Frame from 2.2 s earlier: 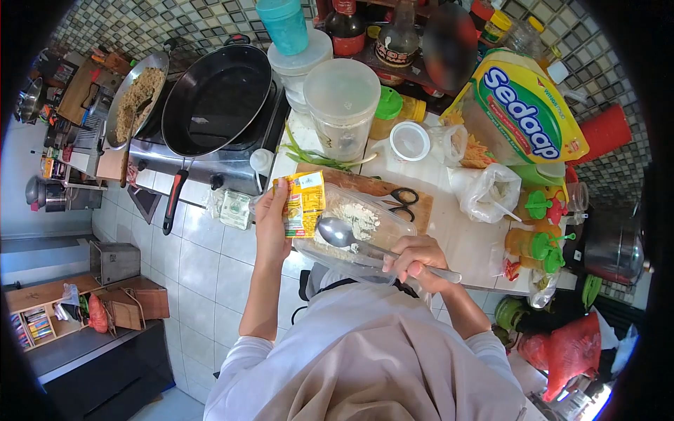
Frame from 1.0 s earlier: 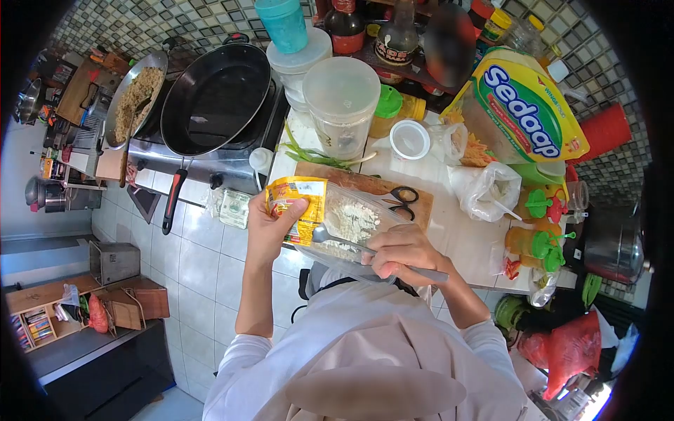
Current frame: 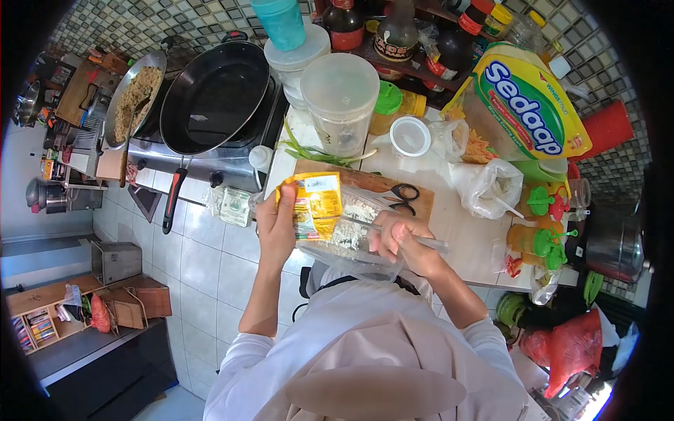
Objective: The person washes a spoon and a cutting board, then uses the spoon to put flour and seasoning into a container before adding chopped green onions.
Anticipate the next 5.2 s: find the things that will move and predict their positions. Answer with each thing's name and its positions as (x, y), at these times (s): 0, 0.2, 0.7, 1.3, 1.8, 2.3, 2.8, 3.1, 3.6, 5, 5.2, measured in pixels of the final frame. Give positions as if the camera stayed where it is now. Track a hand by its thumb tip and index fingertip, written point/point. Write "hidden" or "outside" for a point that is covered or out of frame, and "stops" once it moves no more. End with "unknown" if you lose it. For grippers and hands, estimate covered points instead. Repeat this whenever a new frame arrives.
yellow seasoning sachet: (315, 205) (318, 206) (315, 209) (313, 210) (303, 204) (303, 203) (301, 201) (302, 200) (318, 201) (439, 173) (425, 173)
metal spoon: (377, 227) (369, 239) (375, 243) (381, 247) (394, 235) (396, 237) (399, 246) (405, 240) (400, 226) (401, 238) (401, 238)
left hand: (280, 183)/(302, 183) (299, 183)/(305, 191) (298, 191)/(298, 191) (300, 192)/(299, 192) (285, 188)/(285, 189) (283, 190)/(283, 192) (279, 186)/(282, 190) (282, 185)/(283, 189) (292, 181)/(304, 186) (325, 182)/(344, 171) (332, 183)/(346, 173)
right hand: (395, 221)/(394, 255) (379, 236)/(384, 261) (388, 243)/(391, 261) (395, 243)/(396, 270) (415, 221)/(413, 257) (418, 225)/(408, 254) (405, 278)/(410, 266) (415, 253)/(410, 255) (420, 228)/(422, 217) (456, 178)/(461, 171) (446, 177)/(452, 167)

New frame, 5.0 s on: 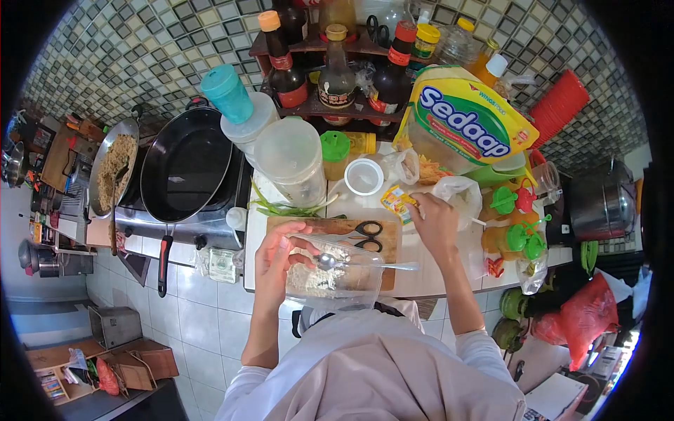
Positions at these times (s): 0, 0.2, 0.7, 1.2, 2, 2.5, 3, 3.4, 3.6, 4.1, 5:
bunch of green onions: (289, 208) (289, 208) (289, 208) (289, 208) (289, 208) (289, 208) (279, 207) (263, 207) (259, 211) (254, 215) (262, 209)
left hand: (286, 239)/(303, 225) (292, 238)/(305, 226) (296, 295)/(321, 248) (289, 351)/(242, 330) (254, 309)/(249, 305) (269, 211)/(273, 201) (264, 201)/(264, 192) (241, 195)/(243, 187) (237, 199)/(241, 190) (240, 206)/(244, 197) (252, 219)/(248, 204)
right hand: (412, 204)/(416, 197) (403, 206)/(407, 195) (292, 313)/(278, 272) (258, 345)/(238, 326) (364, 339)/(356, 338) (398, 306)/(392, 299) (407, 293)/(402, 284) (448, 286)/(448, 274) (401, 278)/(409, 262) (275, 219)/(277, 218) (292, 237)/(296, 219)

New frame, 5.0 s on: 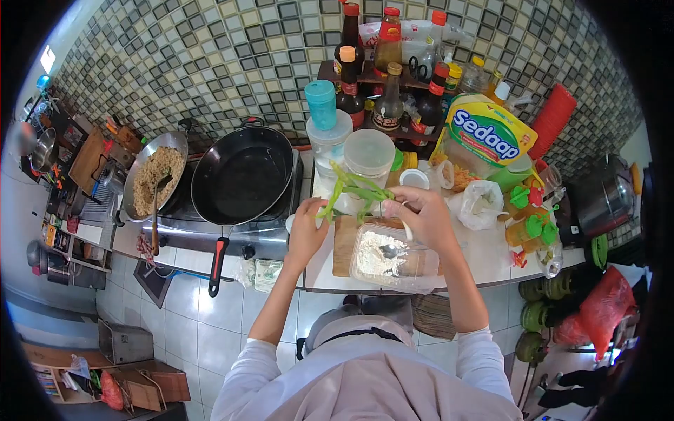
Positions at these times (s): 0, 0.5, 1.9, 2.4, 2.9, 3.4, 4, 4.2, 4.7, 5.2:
bunch of green onions: (357, 191) (301, 239) (299, 257) (306, 271) (274, 246) (310, 234) (305, 208) (303, 222) (290, 243) (284, 255)
left hand: (329, 212)/(324, 200) (307, 263)/(314, 249) (317, 275)/(322, 278) (324, 288)/(323, 288) (307, 265)/(299, 258) (327, 248)/(320, 248) (323, 216)/(320, 217) (314, 232)/(318, 238) (305, 254)/(309, 259) (295, 263)/(305, 267)
right hand: (386, 207)/(385, 197) (315, 257)/(322, 252) (374, 245)/(369, 257) (332, 296)/(337, 288) (356, 291)/(351, 270) (392, 284)/(391, 266) (418, 280)/(422, 268) (446, 273)/(452, 274) (427, 260)/(425, 269) (438, 258)/(427, 269)

